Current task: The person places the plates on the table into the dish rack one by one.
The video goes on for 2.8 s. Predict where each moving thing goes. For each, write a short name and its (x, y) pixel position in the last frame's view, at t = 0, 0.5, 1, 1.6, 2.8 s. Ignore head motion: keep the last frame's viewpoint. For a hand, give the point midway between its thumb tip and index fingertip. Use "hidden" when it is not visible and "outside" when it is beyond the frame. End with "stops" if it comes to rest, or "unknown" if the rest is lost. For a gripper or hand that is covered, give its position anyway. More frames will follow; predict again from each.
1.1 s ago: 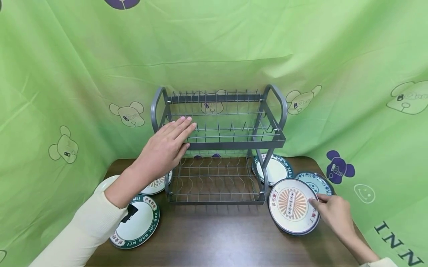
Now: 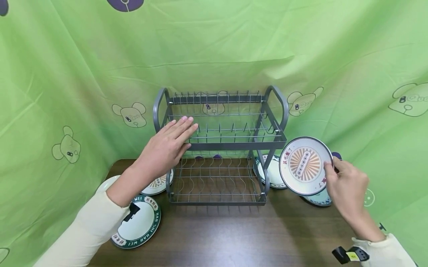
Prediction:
white plate with orange sunburst: (306, 166) (309, 156) (315, 145) (316, 129) hidden
right hand: (340, 159) (343, 149) (349, 143) (353, 129) unknown

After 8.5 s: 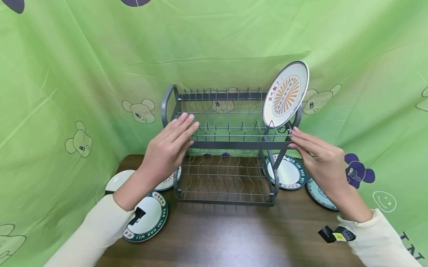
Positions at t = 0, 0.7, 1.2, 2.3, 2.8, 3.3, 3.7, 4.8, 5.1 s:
white plate with green lettered rim: (145, 217) (145, 217) (145, 215) (145, 216) (143, 216) (138, 204) (137, 188) (140, 161) (144, 154)
left hand: (206, 133) (140, 177) (137, 204) (134, 216) (133, 215) (126, 204) (123, 190) (125, 163) (129, 159)

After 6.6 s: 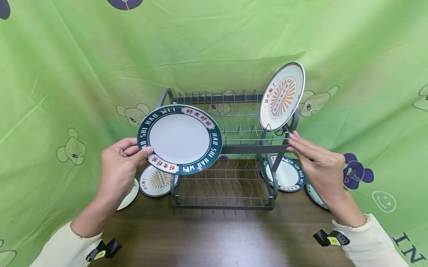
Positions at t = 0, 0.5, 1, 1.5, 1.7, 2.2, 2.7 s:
white plate with green lettered rim: (180, 139) (193, 136) (196, 135) (212, 139) (217, 140) (224, 141) hidden
left hand: (162, 146) (174, 141) (176, 140) (191, 142) (195, 142) (203, 143) unknown
right hand: (301, 144) (300, 144) (286, 144) (284, 143) (284, 143) (277, 143) unknown

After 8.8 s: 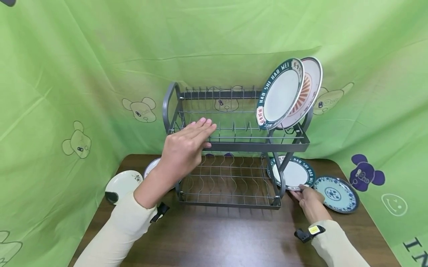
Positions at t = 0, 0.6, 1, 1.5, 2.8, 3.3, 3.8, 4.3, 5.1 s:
white plate with green lettered rim: (291, 174) (308, 165) (322, 156) (342, 149) (365, 146) (341, 141) (317, 136) (303, 125) (306, 69)
right hand: (312, 185) (333, 181) (346, 171) (368, 161) (398, 150) (378, 141) (360, 137) (350, 134) (351, 90)

